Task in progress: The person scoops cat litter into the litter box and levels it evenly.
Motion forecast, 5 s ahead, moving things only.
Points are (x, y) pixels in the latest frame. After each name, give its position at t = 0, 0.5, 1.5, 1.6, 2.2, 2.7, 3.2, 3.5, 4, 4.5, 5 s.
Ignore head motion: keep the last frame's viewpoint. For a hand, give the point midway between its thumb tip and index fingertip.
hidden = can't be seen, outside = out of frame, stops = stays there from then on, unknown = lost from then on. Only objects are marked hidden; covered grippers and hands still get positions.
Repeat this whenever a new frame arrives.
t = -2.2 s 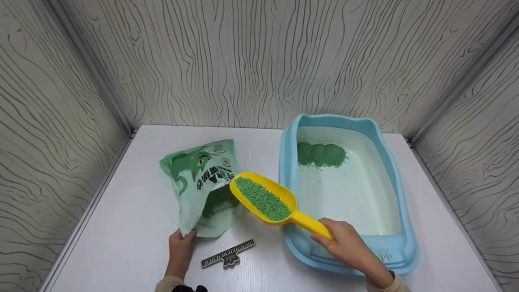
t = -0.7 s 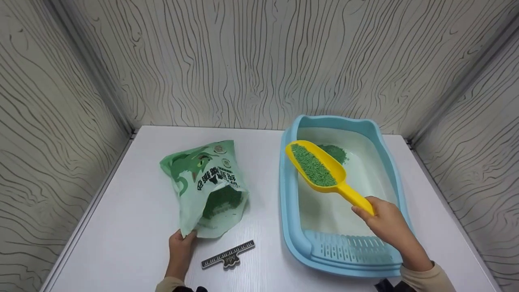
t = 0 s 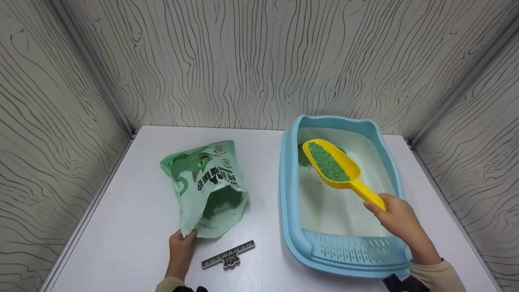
yellow plastic scoop: (340, 171) (350, 166) (364, 167) (364, 168) (364, 165) (365, 164) (367, 163) (369, 165) (368, 166) (368, 163) (365, 162)
right hand: (374, 211) (381, 206) (389, 195) (388, 193) (386, 179) (387, 169) (390, 168) (392, 168) (392, 168) (392, 173) (389, 173)

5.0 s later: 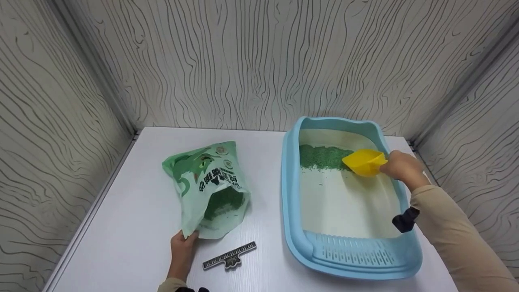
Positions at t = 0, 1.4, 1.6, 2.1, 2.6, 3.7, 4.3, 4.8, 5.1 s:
yellow plastic scoop: (367, 163) (360, 160) (359, 161) (360, 165) (356, 165) (347, 164) (344, 164) (341, 164) (339, 164)
right hand: (391, 175) (376, 186) (376, 187) (376, 190) (369, 192) (364, 193) (359, 194) (356, 193) (352, 194)

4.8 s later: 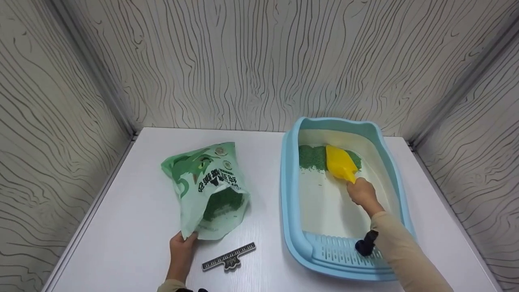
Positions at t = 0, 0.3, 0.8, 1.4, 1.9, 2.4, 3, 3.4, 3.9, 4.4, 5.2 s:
yellow plastic scoop: (341, 165) (339, 164) (327, 163) (322, 164) (314, 161) (312, 162) (320, 162) (313, 165) (323, 169) (322, 165) (348, 167)
right hand: (356, 194) (351, 194) (342, 193) (337, 192) (333, 189) (329, 189) (343, 190) (335, 194) (351, 197) (351, 191) (372, 197)

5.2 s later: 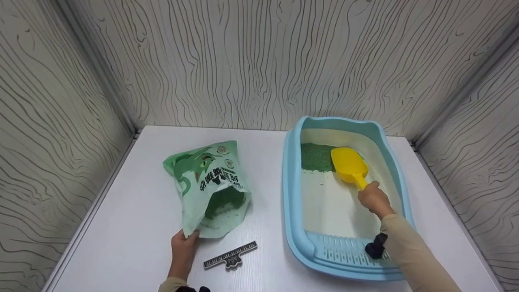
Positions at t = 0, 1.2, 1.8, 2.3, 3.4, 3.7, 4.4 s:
yellow plastic scoop: (350, 167) (358, 170) (349, 171) (346, 169) (338, 160) (332, 157) (309, 155)
right hand: (374, 197) (373, 202) (368, 203) (365, 204) (356, 205) (350, 203) (328, 201)

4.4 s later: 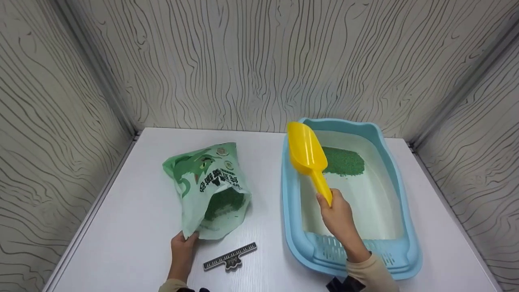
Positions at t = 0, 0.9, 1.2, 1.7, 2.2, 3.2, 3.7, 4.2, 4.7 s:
yellow plastic scoop: (308, 157) (281, 163) (267, 168) (265, 170) (263, 173) (265, 176) stops
right hand: (327, 201) (299, 207) (284, 211) (273, 212) (270, 214) (274, 218) (275, 220) (274, 217) (262, 211)

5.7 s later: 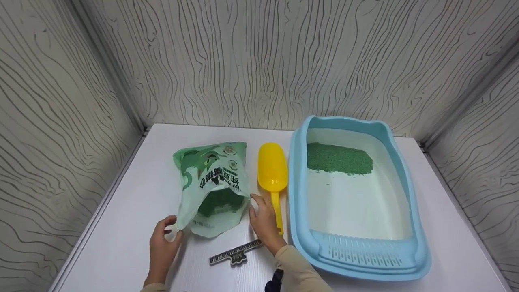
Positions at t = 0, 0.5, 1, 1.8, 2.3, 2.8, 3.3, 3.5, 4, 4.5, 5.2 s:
left hand: (186, 230) (191, 231) (186, 234) (185, 234) (183, 236) (178, 236) (177, 233) (178, 231) (178, 229) stops

